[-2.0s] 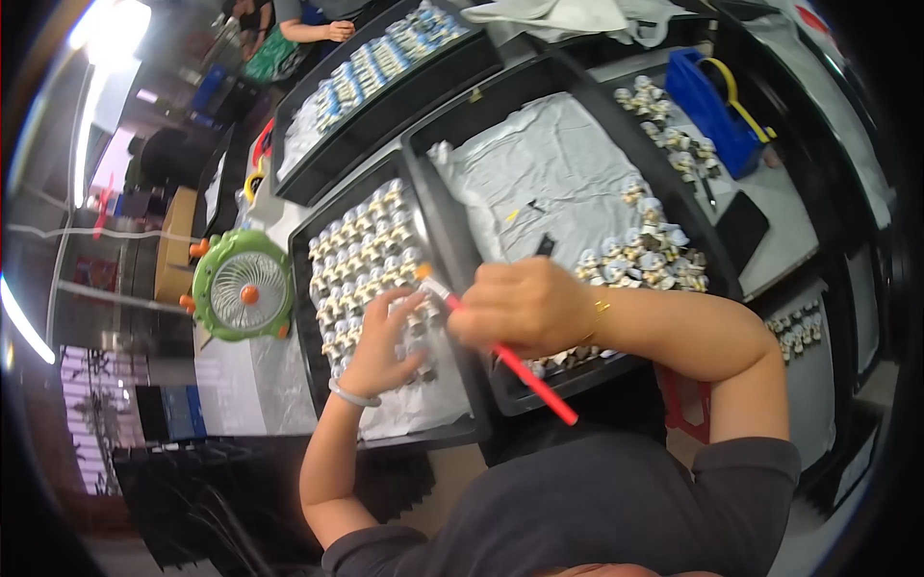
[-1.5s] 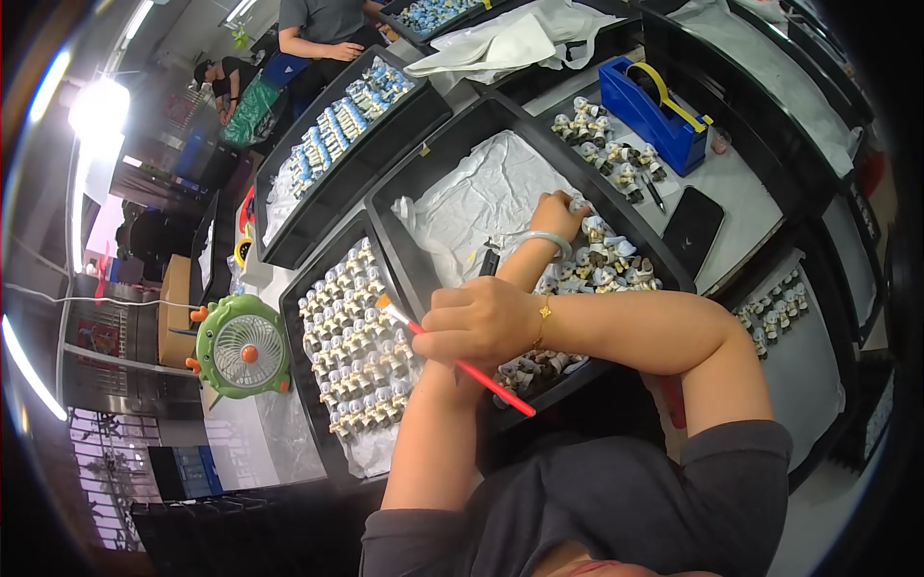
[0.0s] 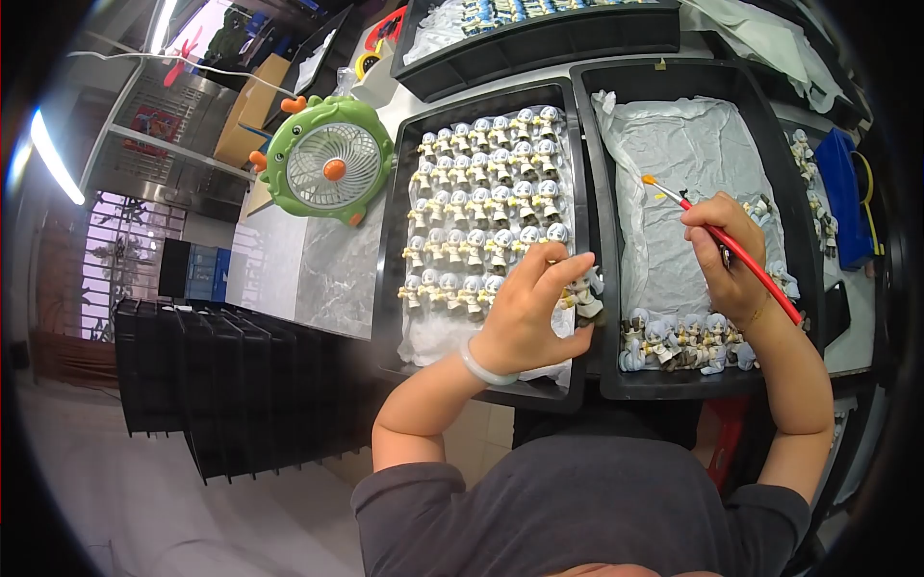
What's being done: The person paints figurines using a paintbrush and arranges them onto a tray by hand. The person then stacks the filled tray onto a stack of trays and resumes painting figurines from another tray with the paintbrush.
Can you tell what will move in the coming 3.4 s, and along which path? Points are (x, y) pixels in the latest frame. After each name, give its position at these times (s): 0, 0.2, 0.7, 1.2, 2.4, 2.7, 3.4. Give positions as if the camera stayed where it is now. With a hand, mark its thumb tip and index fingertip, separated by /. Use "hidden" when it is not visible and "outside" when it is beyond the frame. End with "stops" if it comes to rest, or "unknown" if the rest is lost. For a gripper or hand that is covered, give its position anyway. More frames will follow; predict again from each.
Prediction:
red paintbrush held with a black pen: (722, 239) (720, 242) (723, 236) (728, 245) (672, 357) (704, 335) (725, 290)
white and blue figurine: (585, 293) (574, 304) (526, 250) (553, 303) (568, 307) stops
white and blue figurine: hidden hidden hidden hidden (809, 227) (803, 228) (685, 278)
left hand: (582, 321)/(586, 259) (584, 333)/(572, 271) (539, 274)/(519, 219) (539, 325)/(559, 276) (495, 256)/(506, 214) (755, 227)/(759, 206) (564, 257)/(581, 236)
right hand: (697, 230)/(690, 221) (692, 233)/(685, 225) (695, 228)/(688, 220) (699, 234)/(693, 225) (658, 339)/(660, 324) (691, 320)/(697, 305) (694, 265)/(699, 259)

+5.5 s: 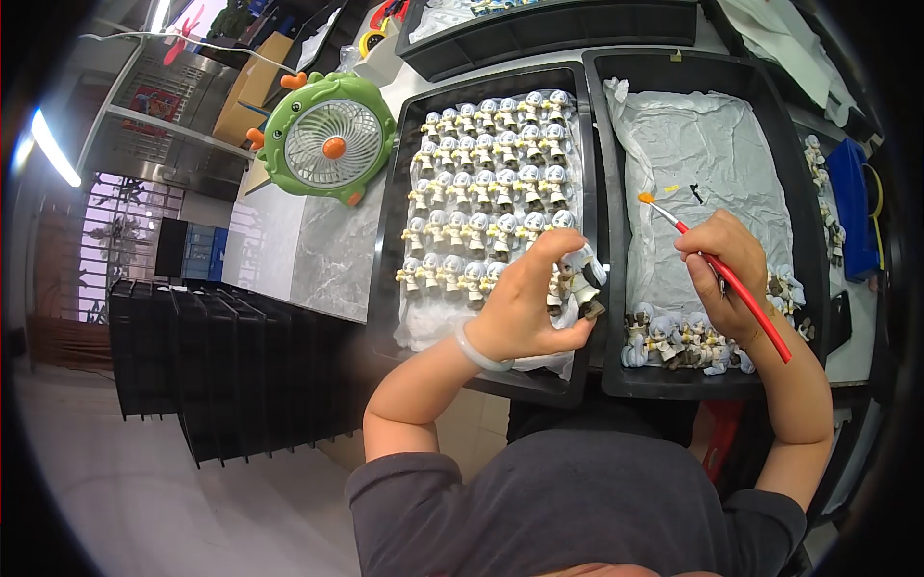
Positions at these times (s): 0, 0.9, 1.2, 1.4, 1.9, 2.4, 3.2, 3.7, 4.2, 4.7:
red paintbrush held with a black pen: (719, 268) (717, 268) (718, 272) (716, 273) (724, 266) (778, 256) (776, 235) (746, 265) (740, 260) (738, 254)
white and blue figurine: (580, 283) (571, 286) (570, 304) (570, 310) (407, 276) (418, 298) (412, 319) stops
white and blue figurine: hidden hidden hidden hidden hidden hidden hidden (628, 282) (621, 308) (607, 308)
left hand: (583, 317)/(580, 249) (580, 313)/(584, 243) (587, 331)/(571, 271) (589, 338)/(560, 284) (415, 300)/(409, 250) (432, 330)/(451, 293) (721, 252)/(732, 218) (596, 330)/(595, 222) (603, 345)/(613, 269) (595, 337)/(596, 262)
right hand: (691, 259)/(685, 245) (689, 259)/(683, 249) (686, 263)/(680, 252) (683, 265)/(678, 255) (692, 255)/(689, 249) (750, 237)/(743, 223) (751, 212)/(749, 200) (712, 242)/(719, 239) (703, 241)/(707, 233) (704, 239)/(701, 230)

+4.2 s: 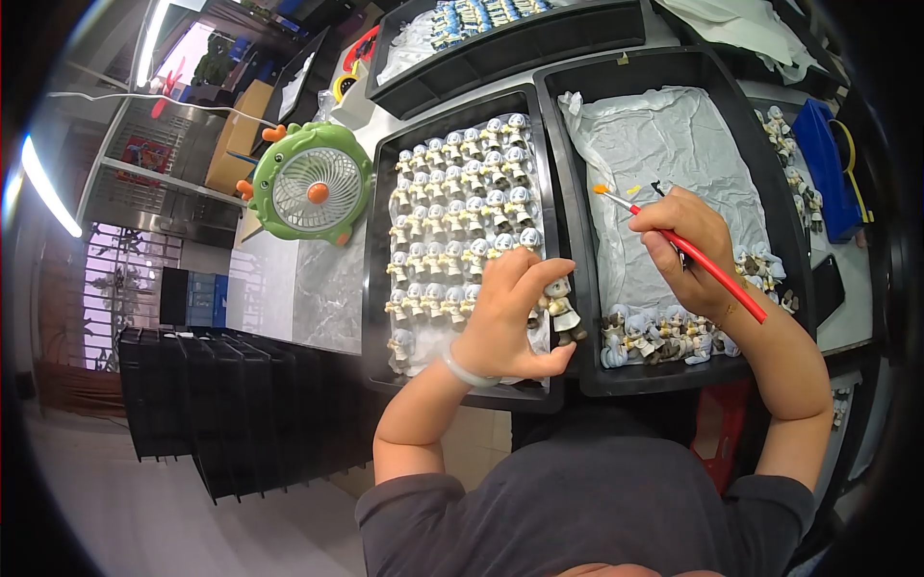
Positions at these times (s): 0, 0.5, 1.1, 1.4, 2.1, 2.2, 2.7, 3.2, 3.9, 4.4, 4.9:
red paintbrush held with a black pen: (683, 245) (681, 240) (696, 220) (771, 165) (726, 198) (709, 224) (685, 241) (679, 240) (679, 229) (687, 215) (688, 221)
white and blue figurine: (562, 309) (555, 308) (415, 350) hidden hidden hidden (418, 344) stops
white and blue figurine: hidden hidden hidden hidden (626, 272) (576, 277) (537, 301) (556, 305) (429, 336) (438, 346) (438, 346)
left hand: (566, 347)/(562, 276) (555, 340)/(548, 272) (414, 363)/(419, 328) (495, 345)/(508, 320) (628, 258)/(637, 234) (574, 266)/(587, 226) (534, 357)/(535, 251) (564, 337)/(548, 271) (437, 356)/(433, 307) (581, 349)/(595, 328) (622, 300)/(628, 275)
right hand: (644, 235)/(642, 226) (645, 232)/(640, 224) (664, 210)/(649, 205) (729, 146)/(711, 135) (688, 180)/(686, 175) (669, 204)/(671, 200) (645, 232)/(643, 222) (641, 234)/(640, 225) (645, 222)/(640, 218) (648, 206)/(644, 204) (649, 212)/(651, 207)

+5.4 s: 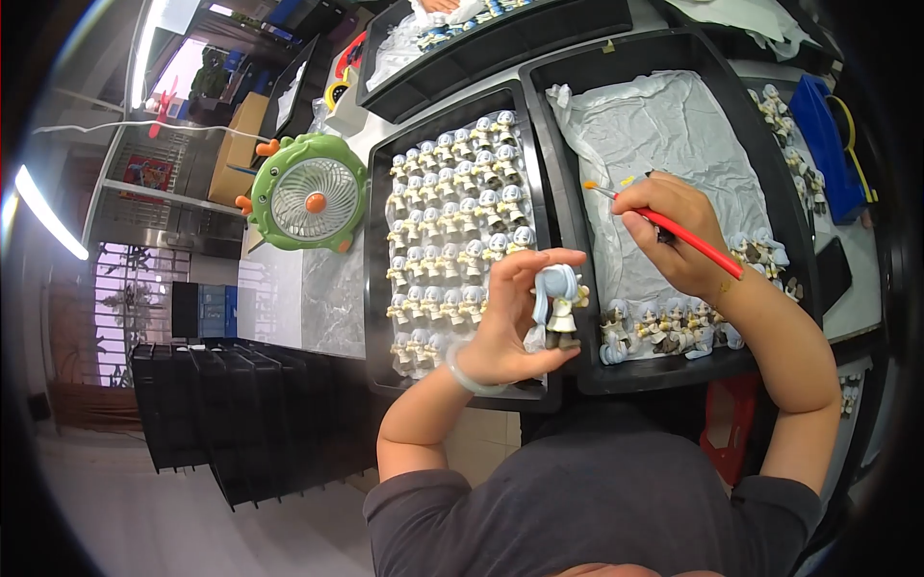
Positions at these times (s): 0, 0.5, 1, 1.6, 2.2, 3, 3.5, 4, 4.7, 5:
white and blue figurine: (559, 304) (552, 315) (572, 311) (565, 319) (385, 298) hidden hidden hidden (454, 347) (454, 347)
white and blue figurine: hidden hidden hidden (611, 327) (611, 327) (611, 327) (650, 326) (542, 295) (562, 313) (563, 317)
left hand: (572, 352)/(550, 255) (565, 347)/(562, 278) (561, 343)/(562, 278) (577, 355)/(565, 285) (338, 307)/(404, 264) (471, 354)/(483, 320) (618, 353)/(626, 355) (523, 288)/(550, 241) (565, 353)/(560, 277) (563, 357)/(561, 282)

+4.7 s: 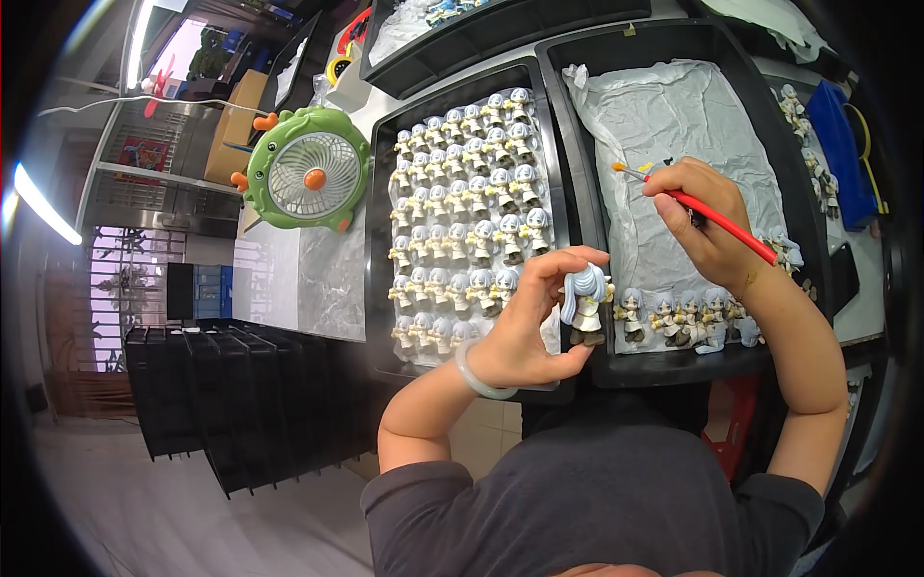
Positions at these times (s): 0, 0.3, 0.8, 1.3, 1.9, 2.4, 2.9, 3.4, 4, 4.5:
white and blue figurine: (585, 303) (584, 307) (587, 308) (589, 316) (587, 310) (487, 341) hidden hidden hidden hidden
white and blue figurine: (631, 314) (631, 314) (631, 314) (631, 314) (631, 314) (631, 314) (613, 303) (582, 283) (594, 315) (527, 303)
left hand: (585, 346)/(587, 265) (582, 349)/(588, 270) (586, 341)/(595, 267) (589, 347)/(595, 274) (585, 340)/(585, 271) (483, 366)/(498, 321) (640, 301)/(640, 297) (577, 312)/(598, 236) (602, 349)/(602, 273) (523, 340)/(528, 273)

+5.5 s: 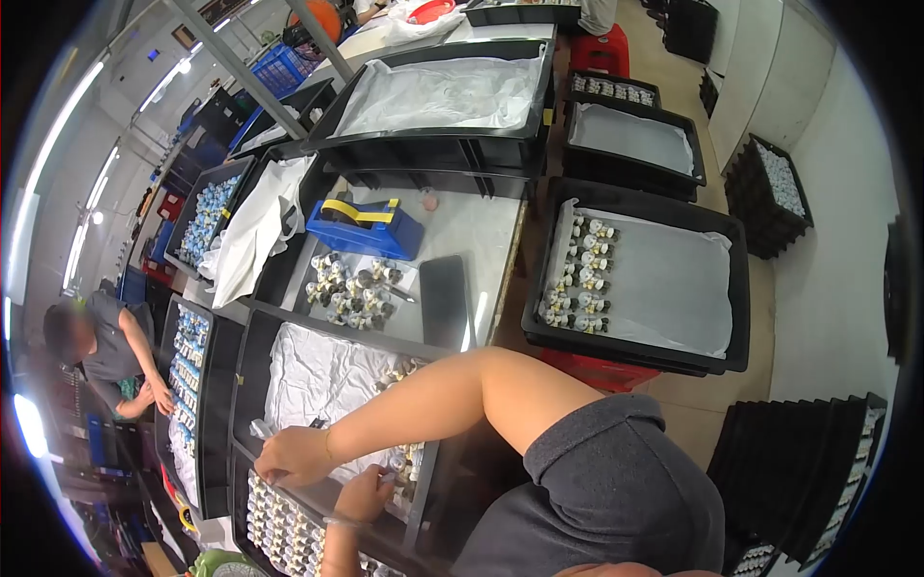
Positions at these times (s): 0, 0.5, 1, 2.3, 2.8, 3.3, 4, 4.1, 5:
red paintbrush held with a black pen: (284, 477) (283, 481) (280, 468) (284, 468) (284, 471) (291, 474) (233, 469) (231, 469) outside
black tray with rows of figurines: (300, 537) (300, 537) (300, 537) (300, 537) (300, 537) (329, 567) (335, 542) (336, 544) outside
white and blue figurine: (387, 479) (314, 529) (326, 551) (399, 562) (406, 564) (406, 564) (406, 564) (406, 564) hidden
left hand: (389, 484)/(380, 473) (299, 550)/(294, 512) (345, 576)/(286, 538) outside/(363, 558) outside outside outside outside outside
right hand: (279, 482)/(274, 478) (284, 490)/(279, 485) (275, 480)/(274, 479) (281, 483)/(281, 481) (282, 484)/(282, 484) (289, 485)/(288, 486) (247, 469)/(235, 466) (244, 470)/(235, 468) outside

